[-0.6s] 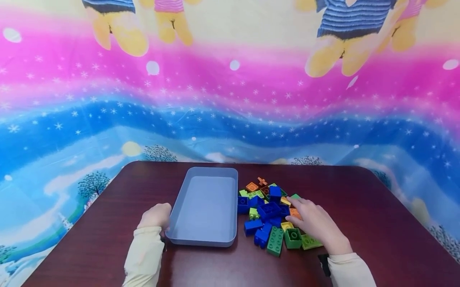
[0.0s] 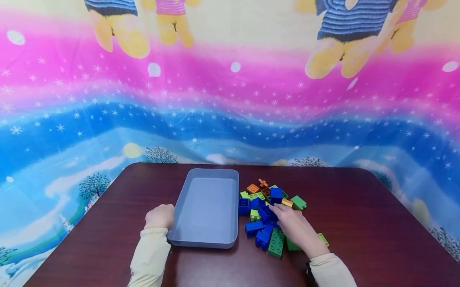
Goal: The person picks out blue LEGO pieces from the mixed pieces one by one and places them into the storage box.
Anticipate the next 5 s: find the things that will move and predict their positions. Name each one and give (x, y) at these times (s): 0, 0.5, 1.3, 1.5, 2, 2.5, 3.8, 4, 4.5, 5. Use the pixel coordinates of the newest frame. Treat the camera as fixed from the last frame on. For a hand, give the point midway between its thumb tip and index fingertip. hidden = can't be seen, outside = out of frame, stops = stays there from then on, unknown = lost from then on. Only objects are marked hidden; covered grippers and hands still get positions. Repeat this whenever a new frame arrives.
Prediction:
long blue 2x4 LEGO piece: (267, 212) (267, 212) (269, 211) (270, 208) (241, 201) (219, 216) (210, 239) (210, 239) stops
right hand: (275, 217) (275, 215) (277, 212) (278, 209) (249, 204) (226, 221) (218, 244) (218, 245) (222, 243) (247, 219)

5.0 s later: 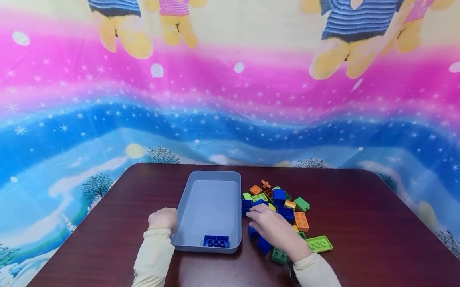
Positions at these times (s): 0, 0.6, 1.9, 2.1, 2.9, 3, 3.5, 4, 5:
blue 2x3 LEGO brick: (286, 214) (286, 214) (285, 214) (285, 215) (285, 210) (283, 208) (247, 204) (218, 221) (213, 229)
right hand: (251, 221) (284, 210) (293, 223) (293, 224) (289, 217) (287, 215) (250, 211) (220, 227) (217, 234)

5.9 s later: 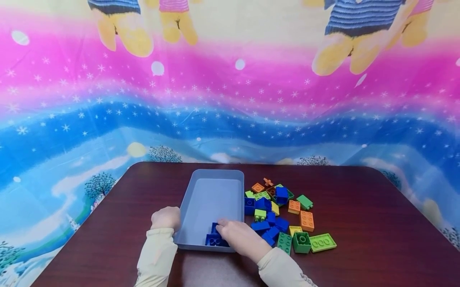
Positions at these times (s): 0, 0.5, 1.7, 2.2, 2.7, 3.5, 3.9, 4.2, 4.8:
right hand: (222, 235) (223, 233) (268, 205) (268, 207) (267, 209) (268, 208) (269, 207) (270, 207) (267, 204)

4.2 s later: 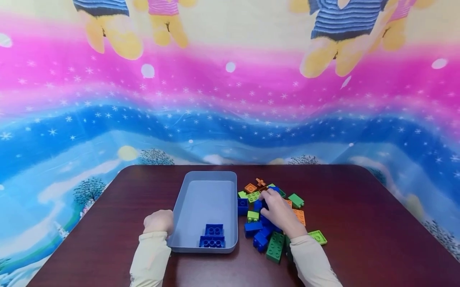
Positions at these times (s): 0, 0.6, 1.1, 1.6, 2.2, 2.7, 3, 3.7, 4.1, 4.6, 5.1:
blue square LEGO brick: (259, 206) (256, 203) (243, 197) (223, 206) (214, 216) (214, 217) (213, 217) (217, 216) stops
right hand: (263, 206) (260, 203) (247, 198) (224, 206) (212, 216) (213, 218) (213, 219) (218, 212) (225, 207) (239, 200) (255, 196)

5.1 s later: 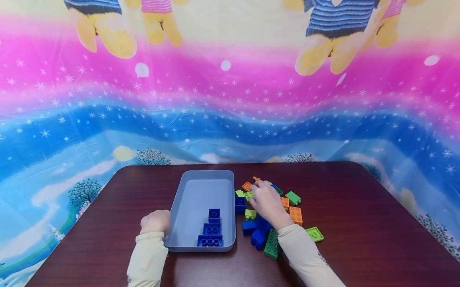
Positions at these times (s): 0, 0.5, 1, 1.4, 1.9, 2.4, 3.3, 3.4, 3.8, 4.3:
blue square LEGO brick: (270, 185) (270, 185) (269, 191) (268, 191) (268, 190) (267, 190) (262, 183) (261, 183) (252, 182) (236, 186)
right hand: (252, 194) (266, 194) (271, 193) (268, 193) (268, 193) (268, 193) (262, 185) (261, 185) (254, 185) (239, 189)

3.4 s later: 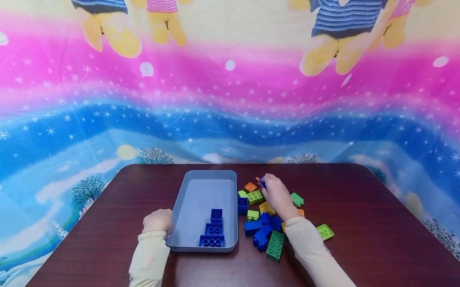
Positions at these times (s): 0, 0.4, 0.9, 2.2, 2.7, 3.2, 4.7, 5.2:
blue square LEGO brick: (264, 183) (255, 183) (239, 186) (220, 206) stops
right hand: (264, 186) (257, 186) (242, 190) (223, 209) (223, 209) (223, 210) (243, 211) (247, 222)

